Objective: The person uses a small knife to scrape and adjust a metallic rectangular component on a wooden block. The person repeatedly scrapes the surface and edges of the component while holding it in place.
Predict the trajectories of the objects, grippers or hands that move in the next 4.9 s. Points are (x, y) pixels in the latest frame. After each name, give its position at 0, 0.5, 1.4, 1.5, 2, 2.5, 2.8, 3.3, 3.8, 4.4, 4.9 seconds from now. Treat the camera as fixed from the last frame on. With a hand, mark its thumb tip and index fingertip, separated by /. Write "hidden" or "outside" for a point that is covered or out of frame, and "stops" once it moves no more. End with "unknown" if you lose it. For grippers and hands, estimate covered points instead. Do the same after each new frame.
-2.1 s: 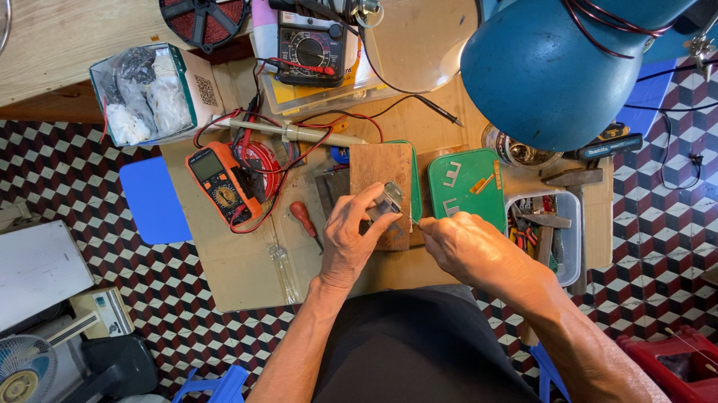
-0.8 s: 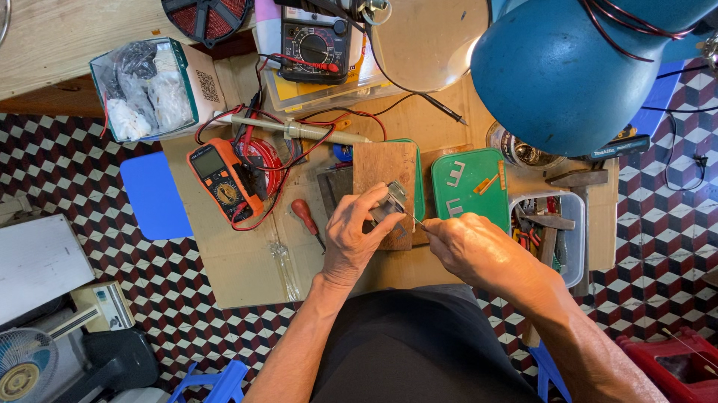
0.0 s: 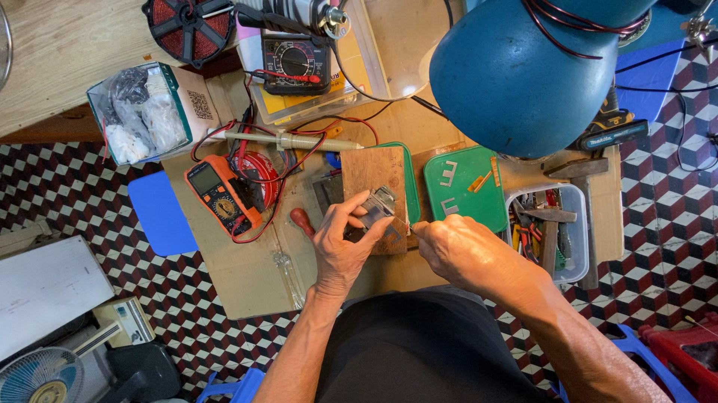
right hand: (424, 242)/(428, 246) (427, 242)/(426, 242) (428, 244)/(428, 247) (427, 243)/(427, 246) (426, 242)/(428, 245) (424, 241)/(428, 246) (426, 238)/(425, 241) (422, 238)/(421, 241) (415, 237)/(415, 241) (419, 236)/(432, 240) (413, 228)/(429, 244)

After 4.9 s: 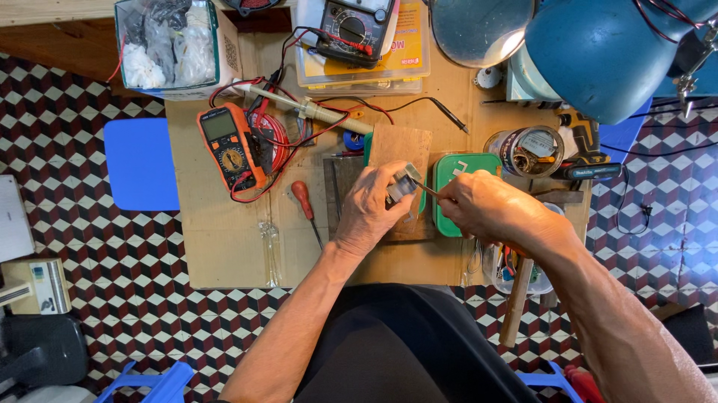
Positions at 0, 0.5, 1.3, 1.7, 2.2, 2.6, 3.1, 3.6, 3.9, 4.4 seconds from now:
orange-handled knife: (435, 194) (448, 206) (467, 220) (470, 219) (469, 218) (487, 214) (493, 177) (498, 196) (497, 186) (496, 168)
left hand: (409, 194)/(403, 167) (414, 196)/(406, 159) (420, 193)/(403, 161) stops
right hand: (442, 201)/(452, 220) (442, 210)/(446, 205) (470, 238)/(468, 210) (479, 247)/(487, 212) (424, 191)/(426, 175) (438, 190)/(439, 185) (436, 171)/(432, 166) (442, 185)/(437, 179) (441, 181)/(435, 176) (438, 168)/(432, 163)

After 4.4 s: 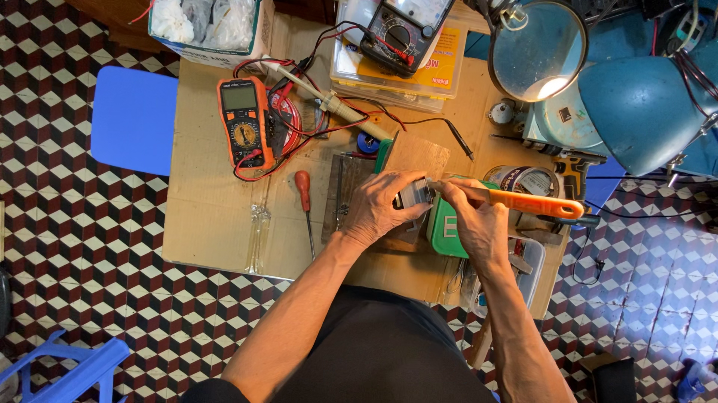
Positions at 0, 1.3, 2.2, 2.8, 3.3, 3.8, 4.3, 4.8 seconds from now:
orange-handled knife: (501, 198) (496, 221) (492, 217) (482, 207) (479, 212) (483, 210) (482, 207) (476, 215)
right hand: (450, 187)/(443, 183) (448, 203)/(444, 199) (444, 204)/(439, 201) (437, 201)/(437, 199) (444, 200)/(440, 194) (446, 199)/(439, 201) (447, 199)/(439, 201) (436, 204)/(433, 202)

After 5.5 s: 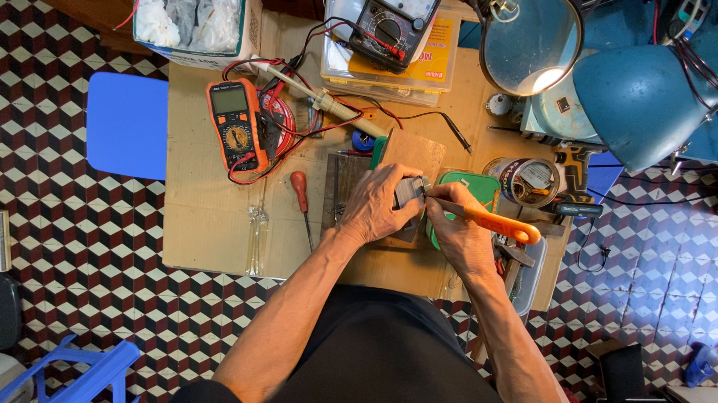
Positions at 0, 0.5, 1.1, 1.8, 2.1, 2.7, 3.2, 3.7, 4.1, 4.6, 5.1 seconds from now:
small metal transformer: (411, 191) (411, 195) (411, 195) (411, 194) (411, 195) (408, 192) (409, 195) (411, 196) (433, 197) (420, 187) (421, 188)
orange-handled knife: (477, 216) (473, 216) (471, 216) (469, 217) (465, 216) (455, 212) (483, 237) (483, 228) (482, 221) stops
E-shaped metal lamination: hidden hidden hidden hidden hidden (406, 224) (406, 224) (406, 224) (418, 218) (430, 214) (469, 218)
left hand: (418, 205)/(416, 174) (424, 209)/(419, 173) (425, 207)/(417, 172) (423, 208)/(415, 174) (422, 208)/(415, 175) (424, 208)/(410, 175) (421, 209)/(412, 178) (414, 212)/(414, 177) (434, 221)/(429, 183) (428, 207)/(414, 168) (428, 194)/(410, 171)
right hand: (427, 202)/(430, 195) (428, 202)/(431, 196) (435, 200)/(435, 196) (432, 202)/(435, 198) (434, 201)/(434, 199) (436, 198)/(430, 197) (476, 241)/(467, 257) (468, 241)/(485, 238) (410, 220)/(422, 220) (433, 223)/(429, 222) (473, 224)/(466, 219)

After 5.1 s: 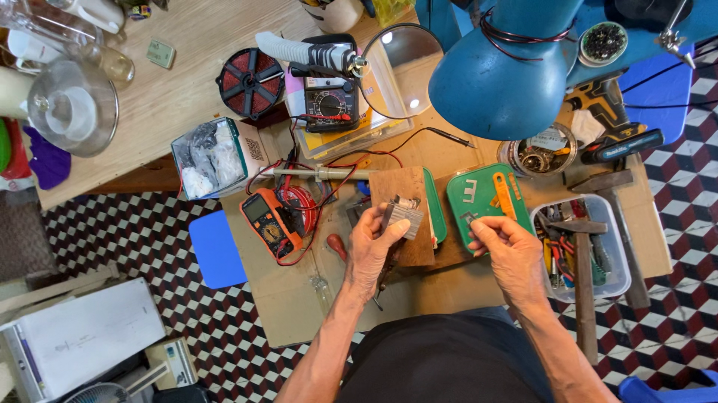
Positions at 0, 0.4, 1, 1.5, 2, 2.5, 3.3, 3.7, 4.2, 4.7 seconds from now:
E-shaped metal lamination: (470, 222) (466, 220) (462, 216) (462, 216) (462, 217) (456, 220) (421, 215) (404, 215) (401, 214) (409, 218)
left hand: (402, 224)/(393, 205) (401, 225)/(394, 208) (396, 224)/(391, 211) (397, 225)/(389, 210) (395, 225)/(389, 210) (397, 226)/(390, 210) (414, 231)/(391, 208) (394, 225)/(388, 211) (397, 220)/(394, 212) (406, 241)/(396, 209)
right hand: (475, 227)/(470, 223) (474, 228)/(468, 227) (470, 223)/(465, 224) (469, 223)/(463, 223) (469, 222)/(463, 222) (463, 222)/(458, 220) (425, 222)/(426, 214) (408, 227)/(411, 219) (408, 222)/(410, 221) (412, 228)/(416, 226)

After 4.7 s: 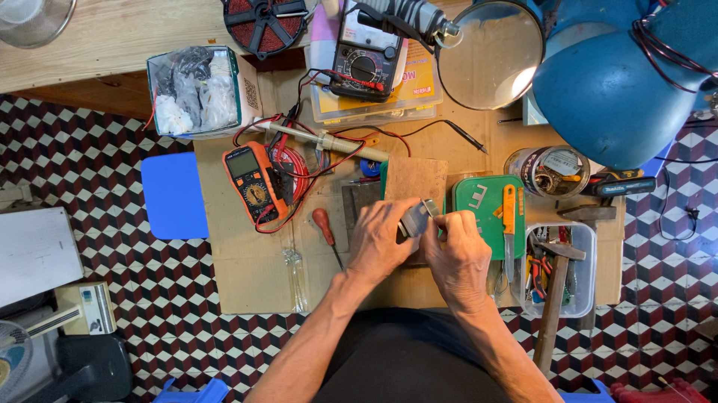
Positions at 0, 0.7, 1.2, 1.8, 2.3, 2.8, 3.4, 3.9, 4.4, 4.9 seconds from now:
small metal transformer: (417, 218) (423, 213) (431, 213) (426, 209) stops
E-shaped metal lamination: (431, 213) (453, 208) (453, 214) (444, 203) (439, 202) stops
left hand: (417, 234)/(417, 200) (424, 235)/(423, 192) (432, 228)/(431, 195) (426, 226)/(423, 192) (425, 222)/(417, 192) (422, 226)/(415, 193) (426, 225)/(418, 190) (430, 213)/(411, 195) (427, 211)/(414, 192) (429, 229)/(418, 191)
right hand: (430, 223)/(438, 222) (454, 219)/(459, 218) (457, 216)/(456, 203) (443, 216)/(447, 207) (438, 220)/(440, 205) (437, 220)/(441, 202) (443, 215)/(441, 201) stops

